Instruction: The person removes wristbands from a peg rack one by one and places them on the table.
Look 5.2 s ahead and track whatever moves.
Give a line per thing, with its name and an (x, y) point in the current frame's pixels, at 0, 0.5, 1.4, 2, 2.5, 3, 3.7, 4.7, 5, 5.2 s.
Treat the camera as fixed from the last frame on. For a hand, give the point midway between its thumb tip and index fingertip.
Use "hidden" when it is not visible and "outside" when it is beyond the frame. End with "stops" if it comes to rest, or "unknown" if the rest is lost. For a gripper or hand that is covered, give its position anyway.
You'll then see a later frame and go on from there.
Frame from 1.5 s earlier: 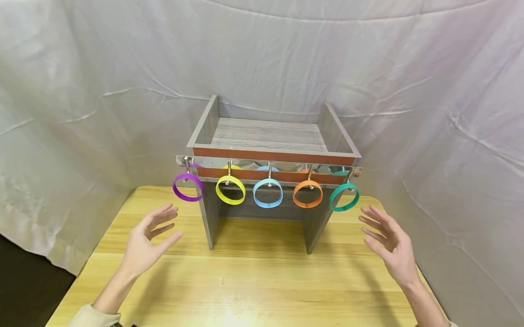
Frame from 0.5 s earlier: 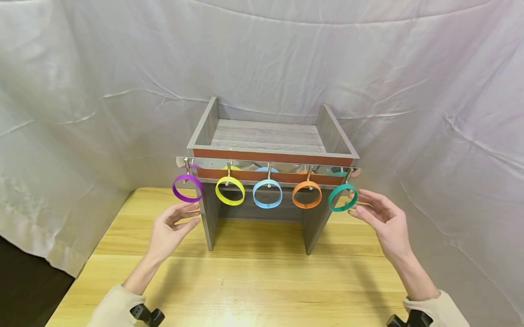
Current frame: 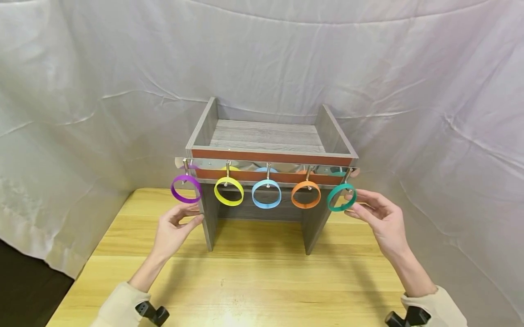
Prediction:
teal wristband: (341, 197) (342, 197) (344, 200) (351, 200) (349, 221) (339, 244) (329, 268) (325, 284) stops
right hand: (354, 200) (351, 201) (356, 203) (365, 203) (362, 222) (350, 243) (340, 265) (334, 282) stops

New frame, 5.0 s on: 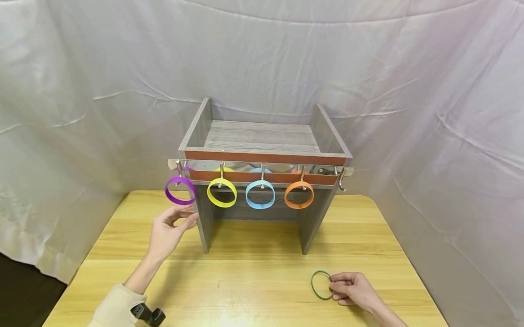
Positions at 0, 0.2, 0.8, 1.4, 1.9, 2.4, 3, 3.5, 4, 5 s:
right hand: (331, 284) (332, 284) (335, 270) (334, 245) (330, 223) (322, 205) (311, 200) (310, 204) (311, 204) (316, 206)

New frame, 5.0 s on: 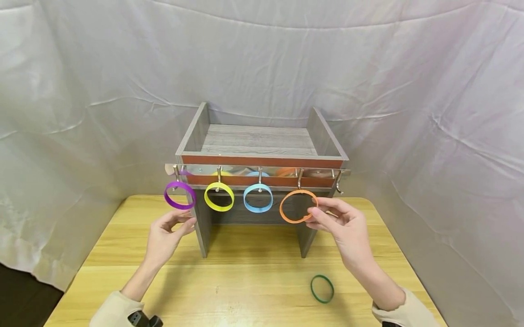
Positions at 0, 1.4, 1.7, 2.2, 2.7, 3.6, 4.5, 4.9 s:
orange wristband: (299, 206) (301, 243) (299, 250) (297, 258) (294, 267) (290, 285) (291, 290) (292, 291)
right hand: (313, 208) (314, 240) (311, 248) (308, 256) (306, 264) (301, 279) (302, 288) (303, 292)

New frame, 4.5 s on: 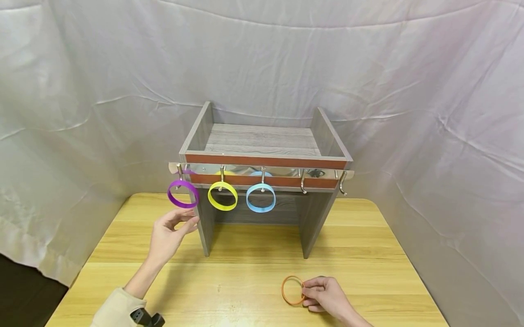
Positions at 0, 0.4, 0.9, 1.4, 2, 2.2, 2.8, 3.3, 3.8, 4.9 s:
right hand: (304, 289) (305, 293) (310, 284) (312, 266) (310, 240) (308, 235) (296, 214) (281, 203) (272, 203) (273, 202)

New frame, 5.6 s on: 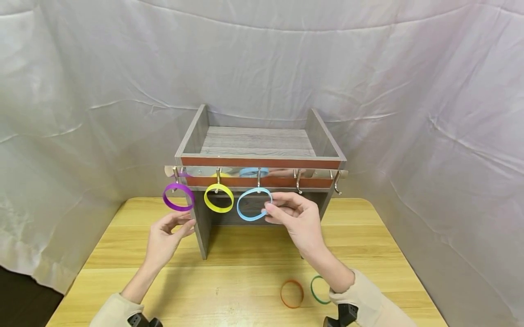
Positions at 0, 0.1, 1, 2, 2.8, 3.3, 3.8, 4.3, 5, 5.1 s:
light blue wristband: (255, 204) (254, 204) (262, 222) (263, 264) (259, 291) (259, 295) stops
right hand: (270, 203) (270, 203) (277, 219) (276, 261) (269, 285) (268, 289) (270, 290) (270, 292) (272, 270) (271, 264)

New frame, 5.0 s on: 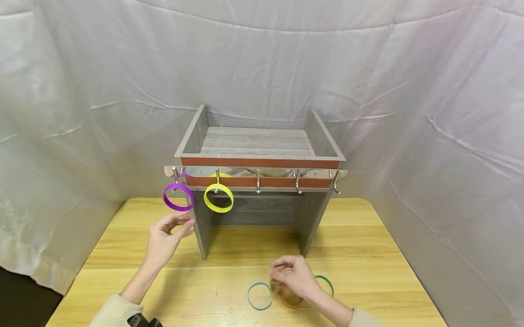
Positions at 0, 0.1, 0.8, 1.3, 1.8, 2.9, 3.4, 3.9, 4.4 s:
yellow wristband: (219, 198) (219, 198) (219, 198) (219, 198) (217, 198) (215, 204) (216, 207) (223, 220) (235, 242)
right hand: (271, 270) (270, 264) (258, 220) (242, 207) (231, 202) (231, 205) (232, 206) (239, 216) (248, 236)

